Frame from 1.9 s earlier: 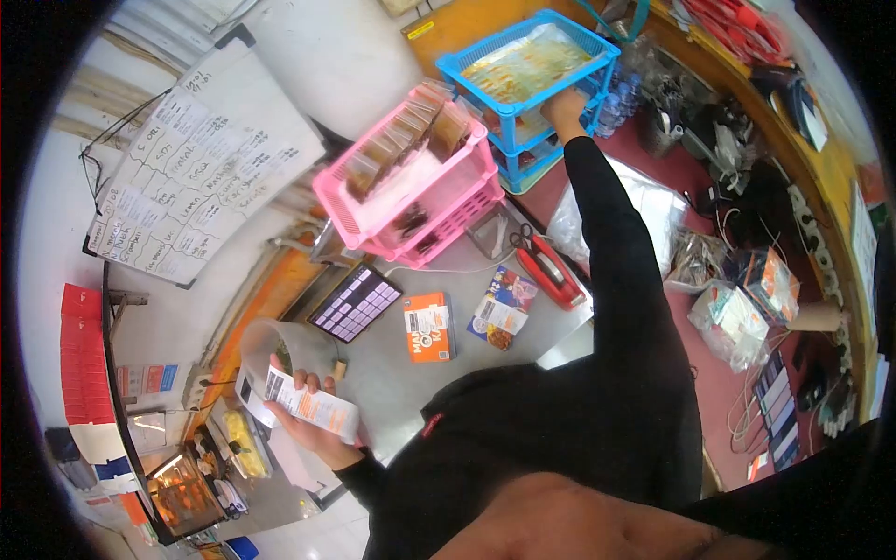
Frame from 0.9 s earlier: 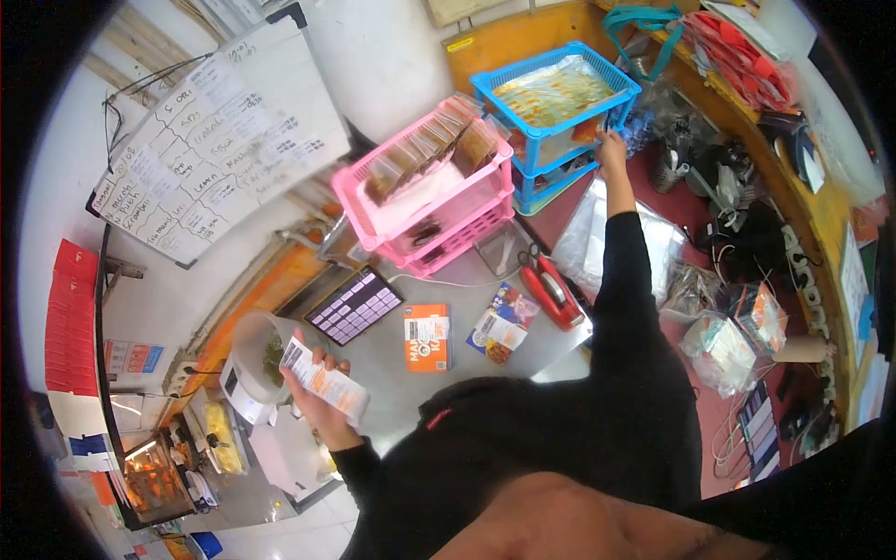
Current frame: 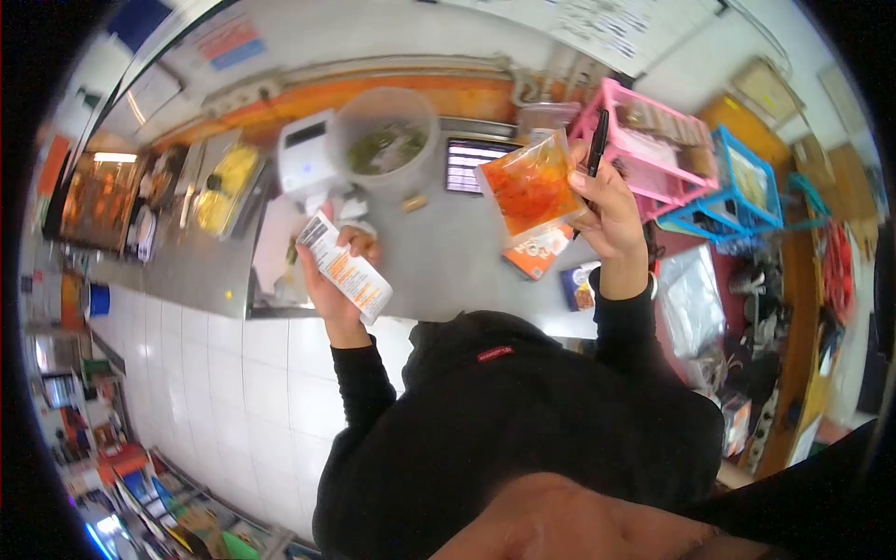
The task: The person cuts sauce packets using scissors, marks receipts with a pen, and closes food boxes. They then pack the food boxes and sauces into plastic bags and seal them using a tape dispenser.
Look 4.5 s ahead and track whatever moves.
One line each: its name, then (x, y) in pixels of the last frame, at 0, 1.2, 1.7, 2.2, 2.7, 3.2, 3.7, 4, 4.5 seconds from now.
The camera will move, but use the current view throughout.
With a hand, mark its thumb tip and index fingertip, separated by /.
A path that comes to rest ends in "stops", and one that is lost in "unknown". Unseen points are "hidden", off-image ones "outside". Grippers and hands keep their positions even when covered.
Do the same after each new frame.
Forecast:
white receipt with orange highlights: (344, 266) (243, 342) (242, 336) (254, 316) (292, 300) (341, 280) (359, 260) (360, 252) (353, 265)
black pen: (598, 144) (274, 236) (333, 241) (332, 289) (451, 310) (474, 291) (456, 320) (450, 323) (464, 304)
orange sauce packet: (533, 188) (318, 240) (355, 244) stops
left hand: (297, 247)/(329, 207) (215, 343)/(219, 310) (213, 334)/(220, 298) (215, 304)/(240, 255) (273, 260)/(329, 210) (281, 254)/(333, 202) (298, 244)/(363, 183) (327, 252)/(375, 194) (313, 260)/(368, 204)
right hand: (575, 173)/(573, 171) (268, 253)/(265, 244) (337, 240)/(328, 236) (326, 269)/(307, 284) (357, 306)/(351, 297) (413, 282)/(409, 274) (409, 291)/(449, 277) (423, 287)/(425, 266) (397, 287)/(399, 287)

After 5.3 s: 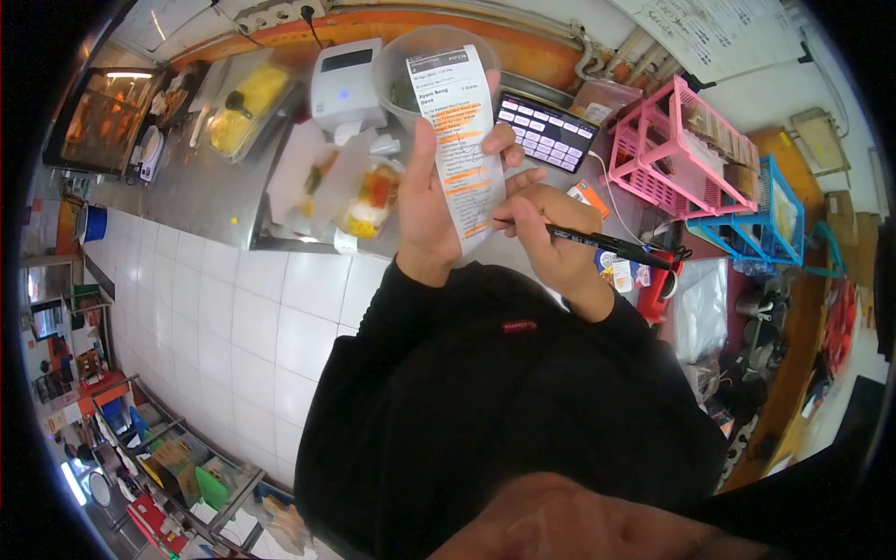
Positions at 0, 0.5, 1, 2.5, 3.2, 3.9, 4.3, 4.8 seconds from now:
white receipt with orange highlights: (459, 148) (524, 149) (469, 169) hidden hidden hidden hidden hidden
black pen: (591, 239) (726, 263) (686, 264) hidden hidden hidden hidden hidden
left hand: (413, 118)/(493, 82) (528, 127)/(564, 126) (524, 170)/(514, 150) (229, 351)/(229, 347) (209, 395)/(216, 401) (115, 288)/(119, 290) (111, 293)/(113, 297) (76, 220)/(78, 218)
right hand: (521, 202)/(504, 209) (711, 225)/(707, 227) (677, 264)/(680, 264) (267, 365)/(287, 339) (129, 305)/(130, 303) (121, 236)/(123, 237) (78, 193)/(79, 189) (68, 191)/(68, 190)

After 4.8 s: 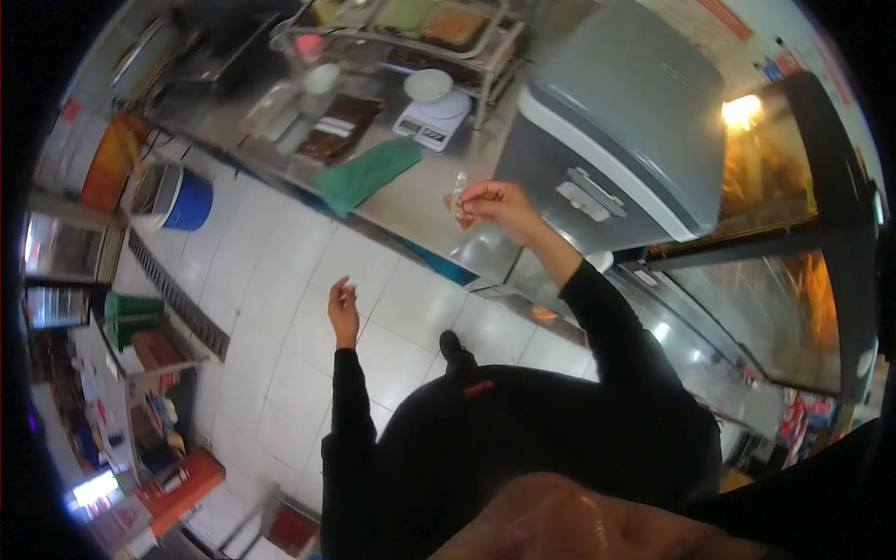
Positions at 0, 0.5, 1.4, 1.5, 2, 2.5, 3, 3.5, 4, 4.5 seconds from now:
small clear condiment packet: (459, 203) (684, 408) (743, 452) (755, 463) (786, 457) hidden hidden hidden hidden hidden
plastic bag with red and blue boxes: (786, 480) (786, 480) (786, 480) (786, 480) (786, 480) (786, 480) (786, 480) (787, 479) (780, 488) (775, 511)
left hand: (350, 287)/(348, 277) (681, 408)/(681, 402) (745, 453)/(745, 449) (757, 464)/(757, 462) (788, 456)/(788, 454) (802, 443)/(806, 438) (772, 482)/(772, 478) (776, 481)/(773, 478) (790, 480)/(787, 486) (785, 507)/(782, 512)
right hand: (470, 205)/(465, 197) (680, 420)/(687, 416) (675, 495)/(672, 497) (653, 516)/(648, 519) (690, 517)/(685, 520) (746, 501)/(744, 501) (719, 516)/(717, 517) (789, 488)/(792, 489) (788, 493)/(788, 492) (781, 518)/(781, 518)

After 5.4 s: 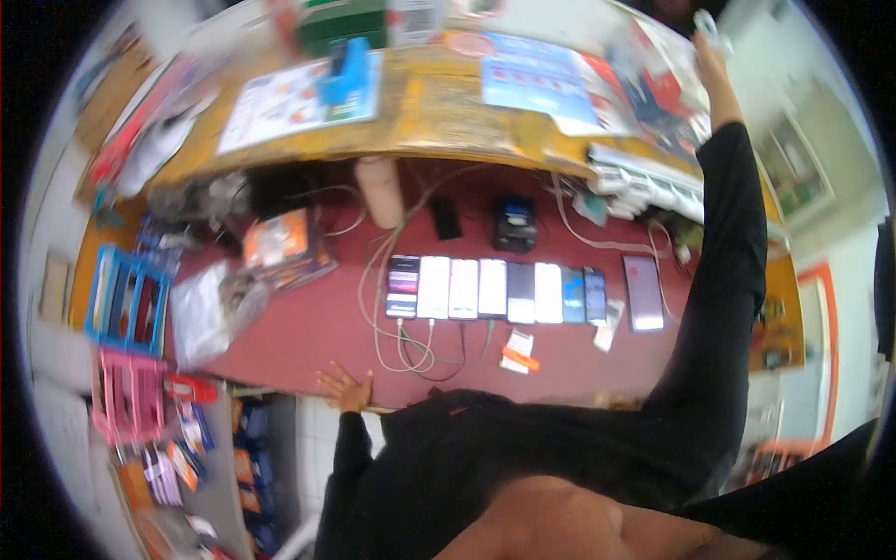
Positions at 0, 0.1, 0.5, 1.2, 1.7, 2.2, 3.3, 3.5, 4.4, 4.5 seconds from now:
red food box with rice meal: outside outside outside outside outside (224, 534) (222, 532) (220, 537) stops
plastic bag with red and blue boxes: (668, 87) (644, 82) hidden hidden hidden hidden hidden hidden hidden hidden
left hand: (372, 374)/(331, 364) (371, 373)/(330, 363) (362, 379)/(326, 367) outside outside (227, 559)/(230, 557) (221, 551)/(222, 547) (215, 555)/(224, 552) (229, 553)/(213, 542) (233, 553)/(220, 542)
right hand: (687, 74)/(689, 77) (666, 74)/(670, 76) (541, 133)/(555, 129) (233, 519)/(225, 517) (218, 486)/(214, 485) (207, 517)/(209, 514) (212, 529)/(208, 518) (199, 526)/(206, 519) (226, 541)/(206, 540) (225, 538)/(210, 543)

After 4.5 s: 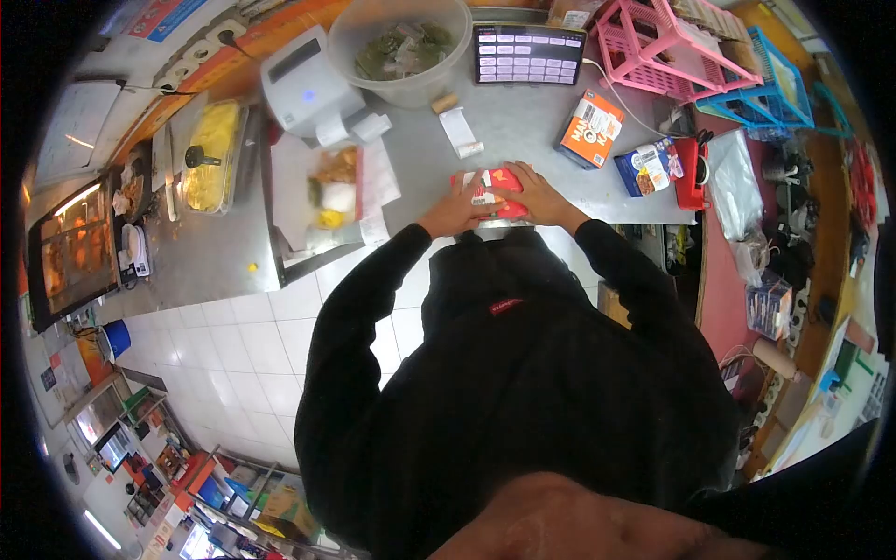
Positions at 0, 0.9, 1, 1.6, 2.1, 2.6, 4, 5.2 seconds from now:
red food box with rice meal: (490, 196) (520, 197) (528, 197) (561, 196) (558, 159) (517, 190) (483, 232) (483, 232)
red food box with rice meal: (335, 186) (335, 186) (335, 186) (335, 186) (335, 186) (335, 186) (453, 197) (476, 189)
left hand: (480, 226)/(501, 206) (533, 220)/(509, 173) (544, 218)/(514, 174) (583, 221)/(546, 176) (586, 194)/(545, 150) (530, 202)/(525, 185) (402, 221)/(403, 220) (452, 211)/(431, 203)
right hand: (519, 220)/(492, 187) (733, 193)/(731, 189) (721, 189)/(719, 185) (681, 231)/(684, 235) (590, 192)/(604, 204) (546, 192)/(554, 195) (501, 175)/(493, 165) (508, 181)/(497, 150)

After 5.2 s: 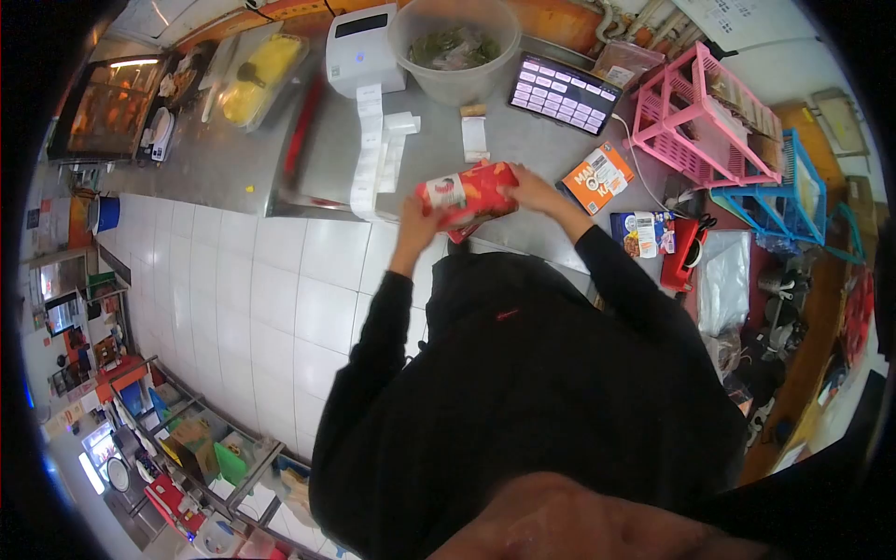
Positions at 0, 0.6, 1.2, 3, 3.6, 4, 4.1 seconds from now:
red food box with rice meal: (469, 195) (470, 197) (467, 201) (495, 184) (481, 209) (483, 192) (483, 189)
left hand: (436, 201)/(422, 188) (424, 193)/(433, 202) (459, 230)/(475, 195) (510, 216)/(485, 163) (479, 217)/(488, 203) (485, 226)/(462, 169) (488, 223)/(462, 163)
right hand: (496, 191)/(497, 162) (503, 176)/(501, 185) (495, 228)/(467, 179) (616, 267)/(613, 270) (513, 201)/(526, 220) (510, 147)/(516, 146) (487, 141)/(493, 135)

